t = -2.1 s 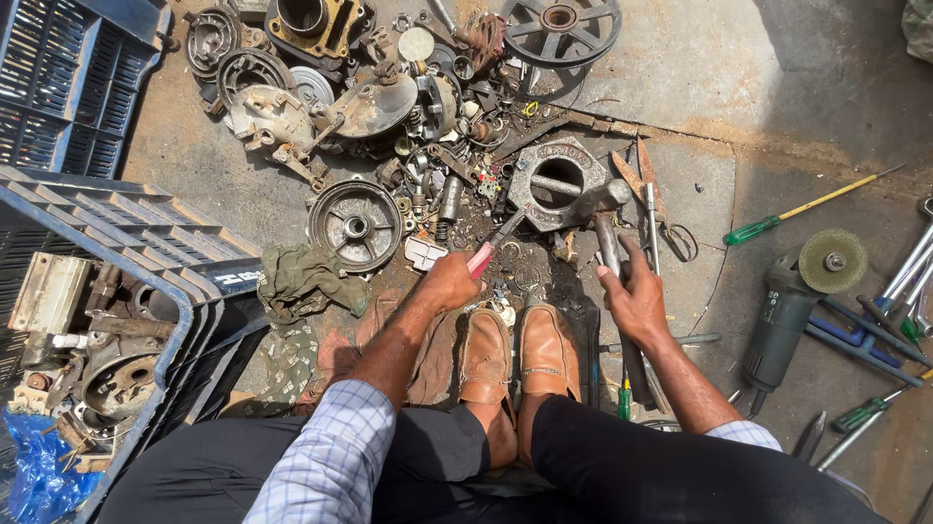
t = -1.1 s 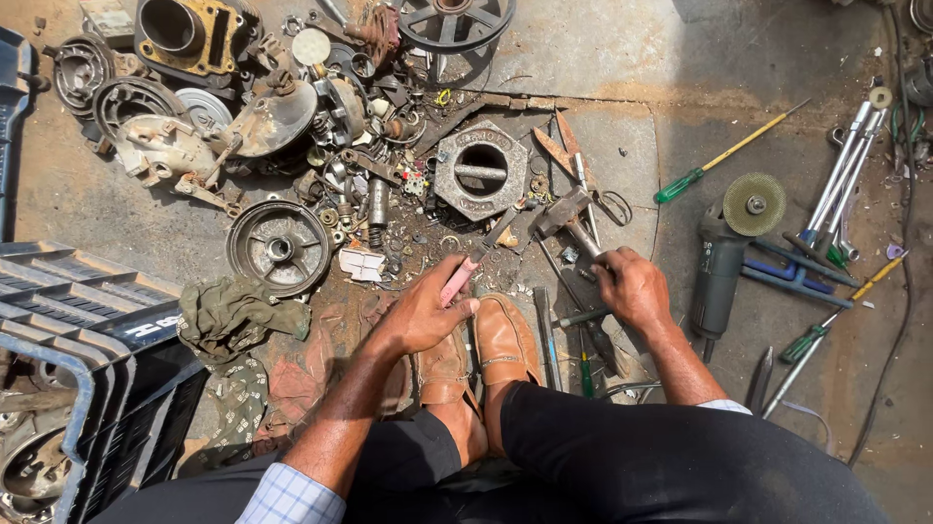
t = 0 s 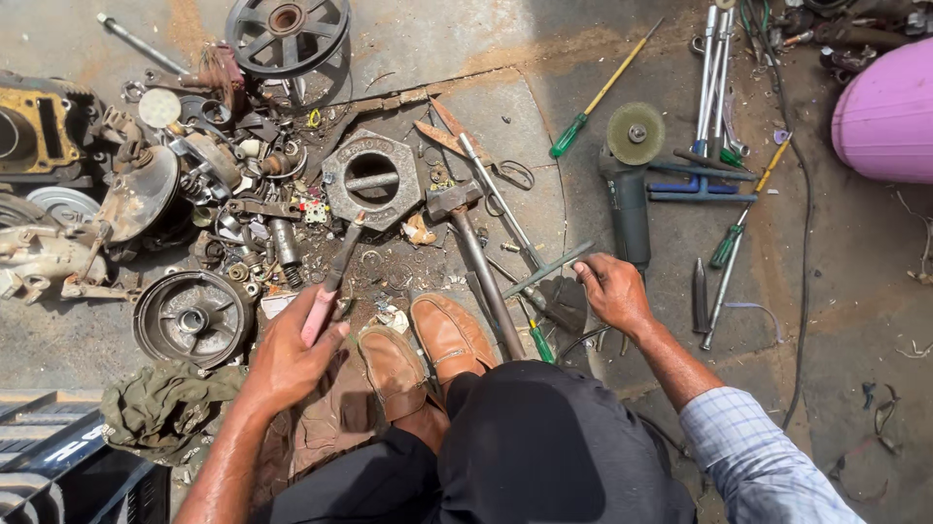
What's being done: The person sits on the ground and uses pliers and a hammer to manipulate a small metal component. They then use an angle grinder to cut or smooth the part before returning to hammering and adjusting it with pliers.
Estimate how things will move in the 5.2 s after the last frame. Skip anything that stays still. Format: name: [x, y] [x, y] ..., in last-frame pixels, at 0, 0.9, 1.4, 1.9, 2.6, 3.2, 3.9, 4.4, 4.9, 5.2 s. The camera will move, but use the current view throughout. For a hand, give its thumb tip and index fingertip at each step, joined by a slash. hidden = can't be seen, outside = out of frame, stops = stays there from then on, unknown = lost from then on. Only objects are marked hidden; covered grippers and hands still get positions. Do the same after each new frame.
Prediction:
pliers with pink and red handles: [334, 279] [374, 310] [360, 255] [335, 270] [376, 324] [385, 330] [376, 342] [373, 346] [374, 344] [381, 346]
bare steel pliers: hidden hidden hidden hidden [445, 278] [443, 289] [444, 298] [435, 310] [438, 310] [454, 317]
small metal component: hidden hidden hidden hidden [402, 270] [413, 276] [422, 286] [413, 292] [415, 294] [427, 301]
left hand: [343, 326]/[331, 294] [384, 360]/[361, 310] [373, 301]/[343, 255] [338, 317]/[297, 283] [385, 359]/[342, 329] [391, 362]/[345, 333] [377, 362]/[312, 355] [380, 364]/[307, 361] [384, 366]/[307, 360] [387, 369]/[322, 355]
right hand: [571, 259]/[576, 261] [512, 324]/[515, 310] unknown

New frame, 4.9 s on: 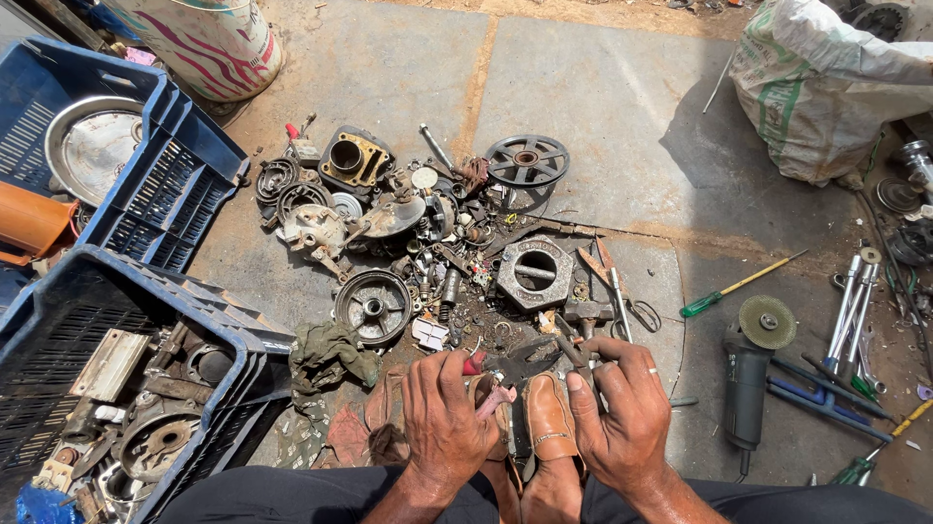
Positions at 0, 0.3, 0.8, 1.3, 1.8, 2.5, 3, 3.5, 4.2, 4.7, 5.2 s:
pliers with pink and red handles: [504, 368] [509, 373] [503, 412] [459, 406] [535, 428] [524, 394] [520, 391] [514, 397] [511, 392] [509, 396] [503, 397]
bare steel pliers: [576, 354] [588, 361] [593, 384] [657, 347] [602, 379] [596, 370] [600, 373] [592, 381] [589, 369] [584, 375] [586, 382]
small metal component: [558, 339] [566, 347] [555, 376] [490, 343] [573, 350] [573, 353] [575, 356] [570, 361] [568, 355] [563, 361] [558, 372]
left hand: [498, 394]/[460, 351] [500, 397]/[470, 354] [478, 450]/[487, 404] [457, 467]/[461, 411] [513, 513]/[551, 459] [504, 447]/[490, 367] [498, 430]/[489, 375] [486, 449]/[490, 376] [484, 445]/[485, 372] [495, 427]/[486, 389] [474, 429]/[473, 385]
right hand: [573, 375]/[591, 383] [577, 375]/[614, 342] [609, 398]/[597, 363] [625, 376]/[625, 358] [580, 398]/[583, 380] [581, 400]/[572, 381] [582, 403]/[573, 386] [577, 406]/[575, 379] [576, 400]/[575, 383] [574, 406]/[580, 383] [588, 416]/[600, 409]

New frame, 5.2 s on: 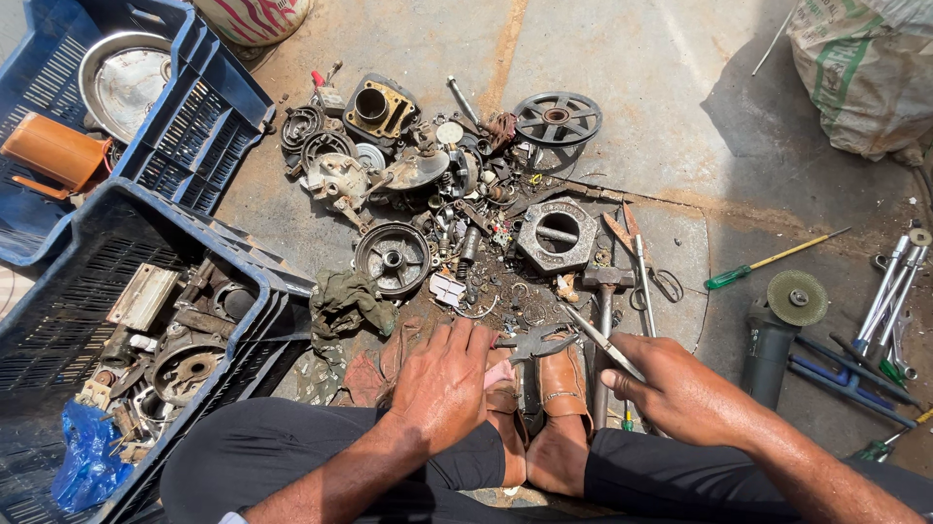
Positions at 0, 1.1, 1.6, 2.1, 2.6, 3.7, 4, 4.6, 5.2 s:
pliers with pink and red handles: [516, 351] [509, 359] [507, 398] [513, 427] [504, 370] [506, 370] [503, 421] [500, 431] [494, 373]
bare steel pliers: [601, 342] [600, 346] [599, 353] [609, 358] [592, 360] [581, 360] [583, 373] [581, 386] [583, 368]
small metal component: [573, 330] [570, 338] [572, 362] [591, 370] [562, 348] [557, 344] [565, 380] [566, 394] [553, 344]
left hand: [485, 379]/[486, 337] [490, 389]/[481, 354] [486, 449]/[502, 422] [493, 488]/[510, 472] [467, 406]/[472, 365] [464, 408]/[468, 366] [479, 478]/[490, 456] [470, 492]/[493, 472] [478, 403]/[466, 370]
right hand: [599, 374]/[613, 369] [598, 369]/[609, 355] [622, 359]/[603, 336] [610, 327]/[593, 306] [582, 384]/[581, 373] [577, 377]/[585, 366] [609, 368]/[586, 342] [581, 365]/[571, 339] [566, 393]/[557, 362]

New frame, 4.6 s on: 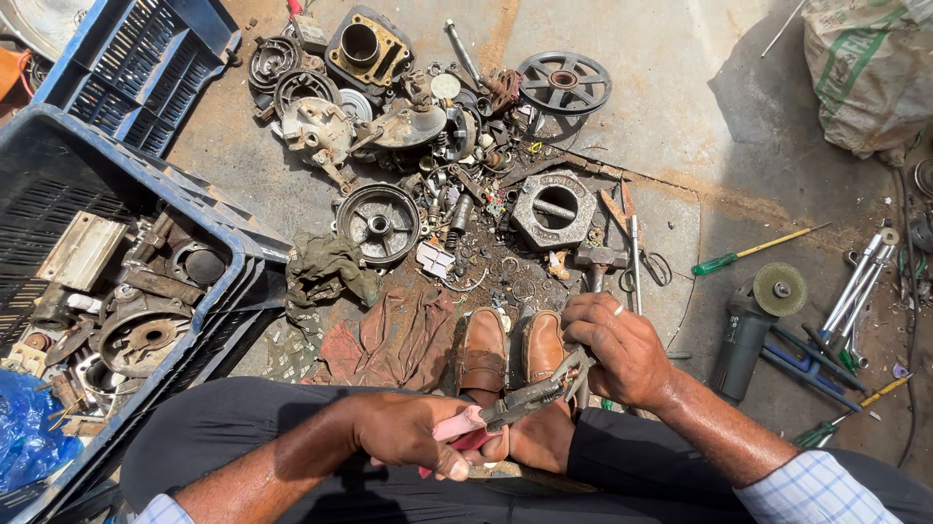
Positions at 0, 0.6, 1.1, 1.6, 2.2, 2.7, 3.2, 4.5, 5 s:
pliers with pink and red handles: [493, 413] [486, 352] [486, 353] [488, 356] [503, 401] [499, 414] [499, 459] [490, 377] [493, 382]
bare steel pliers: [580, 373] [575, 350] [567, 352] [568, 349] [582, 359] [584, 370] [589, 416] [566, 360] [571, 360]
small metal component: [564, 380] [547, 325] [546, 331] [547, 333] [564, 359] [565, 375] [567, 436] [542, 344] [551, 348]
left hand: [462, 476]/[483, 453] [467, 382]/[456, 347] [443, 385]/[453, 341] [449, 385]/[455, 345] [488, 454]/[503, 426] [471, 470]/[487, 446] [447, 509]/[475, 516] [468, 409]/[465, 371] [474, 421]/[476, 382]
right hand: [580, 350]/[575, 325] [558, 375]/[548, 342] [554, 381]/[545, 359] [555, 375]/[557, 362] [574, 369]/[573, 353] [589, 380]/[578, 356] [588, 389]/[585, 366] [554, 383]/[550, 356] [547, 383]/[573, 379]

